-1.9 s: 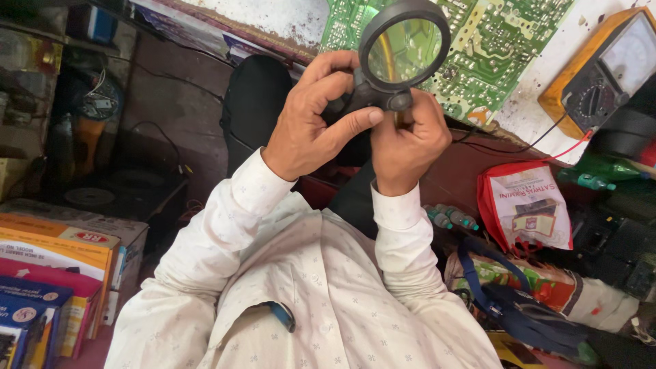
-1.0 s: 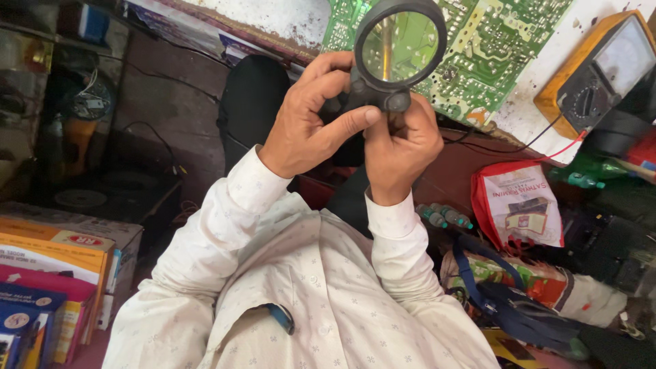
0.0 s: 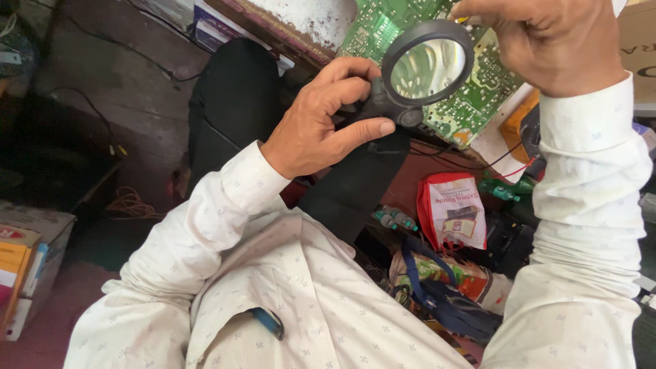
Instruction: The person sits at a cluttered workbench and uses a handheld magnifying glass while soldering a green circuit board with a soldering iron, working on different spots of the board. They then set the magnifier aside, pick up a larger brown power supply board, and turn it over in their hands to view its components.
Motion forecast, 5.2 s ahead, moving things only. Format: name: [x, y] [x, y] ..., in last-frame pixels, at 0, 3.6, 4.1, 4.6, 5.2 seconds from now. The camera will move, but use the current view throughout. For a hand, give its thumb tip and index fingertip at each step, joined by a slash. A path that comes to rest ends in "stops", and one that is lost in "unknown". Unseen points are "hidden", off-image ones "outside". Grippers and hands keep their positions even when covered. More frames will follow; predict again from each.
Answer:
black handheld magnifying glass: [407, 82] [399, 82] [401, 85] [152, 138] [28, 161]
small yellow screwdriver: [463, 18] [439, 14] hidden hidden outside
left hand: [387, 131]/[359, 109] [382, 131]/[354, 111] [379, 136]/[354, 115] [174, 169]/[164, 155] [73, 189]/[68, 169]

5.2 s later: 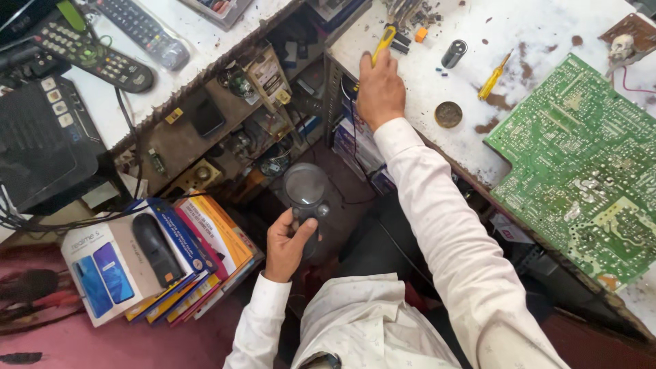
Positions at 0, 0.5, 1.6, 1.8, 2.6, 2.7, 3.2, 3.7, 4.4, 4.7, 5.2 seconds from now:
black handheld magnifying glass: [305, 202] [349, 186] [549, 225] [550, 225] [553, 225] [552, 225] [553, 224] [552, 224] [552, 224] [551, 225] [532, 216]
yellow-handled soldering iron: [386, 39] [499, 175] [593, 283] [591, 278] [588, 277] [589, 277] [586, 279] [586, 278] [582, 277] [582, 277] outside
left hand: [314, 222]/[315, 212] [359, 211]/[360, 201] [530, 256]/[509, 238] [532, 255]/[512, 237] [533, 256]/[511, 237] [533, 255]/[511, 238] [532, 255]/[509, 238] [532, 255]/[509, 238] [532, 255]/[507, 238] [531, 256]/[508, 238] [523, 246]/[520, 227]
right hand: [367, 82]/[364, 53] [537, 194]/[538, 186] [615, 299]/[601, 298] [615, 291]/[596, 291] [622, 292]/[591, 277] [623, 291]/[592, 275] [612, 295]/[600, 282] [616, 293]/[597, 285] [608, 290]/[590, 281] [605, 289]/[591, 282] outside

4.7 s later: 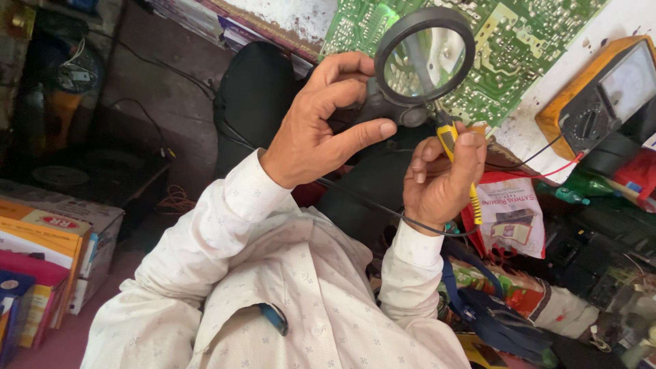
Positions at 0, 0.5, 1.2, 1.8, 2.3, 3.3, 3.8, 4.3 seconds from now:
black handheld magnifying glass: [406, 80] [379, 75] [367, 60] [364, 60] [396, 65] [420, 70] stops
yellow-handled soldering iron: [447, 135] [561, 195] [527, 182] [530, 180] [531, 192] [464, 131] stops
left hand: [386, 135]/[358, 116] [373, 126]/[367, 98] [373, 109]/[370, 78] [370, 109]/[366, 82] [381, 118]/[364, 91] [399, 126]/[371, 102] stops
right hand: [471, 137]/[460, 129] [585, 213]/[569, 200] [538, 187]/[529, 185] [545, 186]/[535, 186] [561, 198]/[537, 188] [496, 138]/[479, 129] [490, 137]/[474, 130] [495, 139]/[479, 131]

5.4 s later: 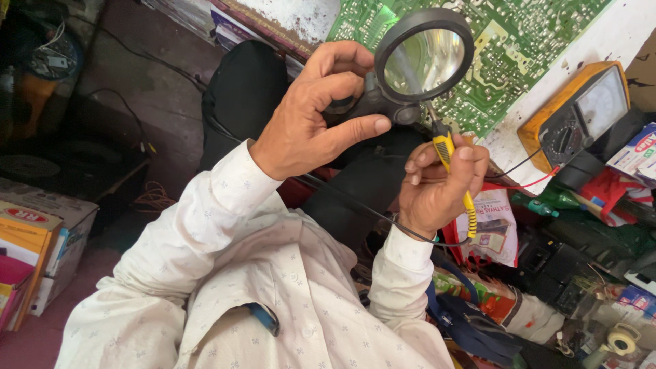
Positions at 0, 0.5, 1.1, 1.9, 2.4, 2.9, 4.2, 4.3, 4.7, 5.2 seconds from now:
black handheld magnifying glass: [404, 80] [404, 79] [404, 79] [405, 79] [405, 78] [379, 82] [372, 81] [378, 81] [400, 76] [402, 78]
yellow-handled soldering iron: [443, 145] [443, 144] [439, 143] [444, 143] [442, 142] [529, 194] [508, 192] [521, 200] [452, 152] [446, 141]
left hand: [382, 132]/[356, 107] [382, 131]/[356, 108] [382, 130]/[357, 107] [383, 130]/[357, 108] [383, 130]/[356, 106] [370, 128]/[361, 97] [365, 126]/[363, 95] [367, 126]/[352, 100] [379, 128]/[354, 104] [382, 130]/[357, 105]
right hand: [470, 149]/[457, 143] [469, 150]/[457, 140] [465, 149]/[454, 142] [469, 147]/[458, 141] [469, 148]/[456, 142] [554, 208]/[539, 199] [529, 199]/[517, 202] [539, 207]/[523, 208] [482, 160]/[470, 152] [475, 146]/[462, 139]

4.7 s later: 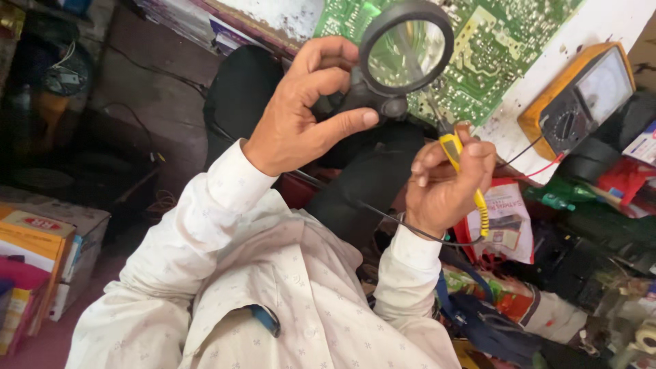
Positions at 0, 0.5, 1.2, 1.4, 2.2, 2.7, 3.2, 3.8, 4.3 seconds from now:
yellow-handled soldering iron: [450, 145] [443, 134] [442, 133] [442, 133] [446, 137] [441, 135] [438, 136] [427, 140] [428, 141]
right hand: [480, 151]/[468, 144] [472, 137]/[460, 131] [473, 137]/[459, 129] [473, 136]/[459, 129] [474, 140]/[462, 134] [470, 140]/[455, 133] [468, 140]/[453, 134] [454, 143]/[439, 136] [455, 147]/[441, 142]

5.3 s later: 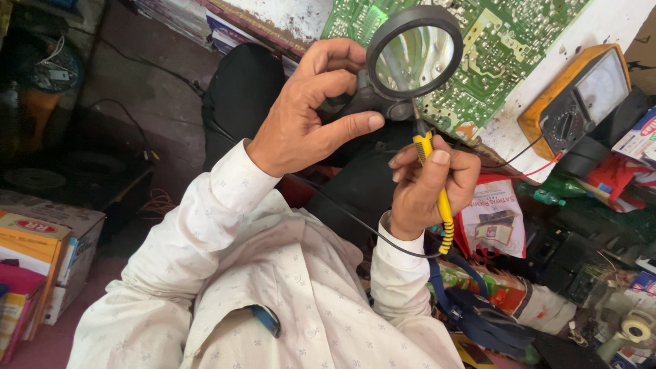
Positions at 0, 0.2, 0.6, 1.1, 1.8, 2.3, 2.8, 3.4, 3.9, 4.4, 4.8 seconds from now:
yellow-handled soldering iron: [423, 145] [433, 146] [438, 140] [437, 138] [433, 138] [435, 136] [433, 136] [439, 138] [436, 135] [435, 134] [444, 136]
right hand: [446, 152]/[439, 151] [459, 153]/[448, 150] [463, 143]/[453, 136] [463, 141]/[447, 133] [460, 143]/[446, 136] [461, 142]/[448, 135] [459, 140]/[446, 133] [465, 142]/[453, 134] [462, 138]/[449, 131] [461, 137]/[448, 131] [470, 141]/[459, 133]

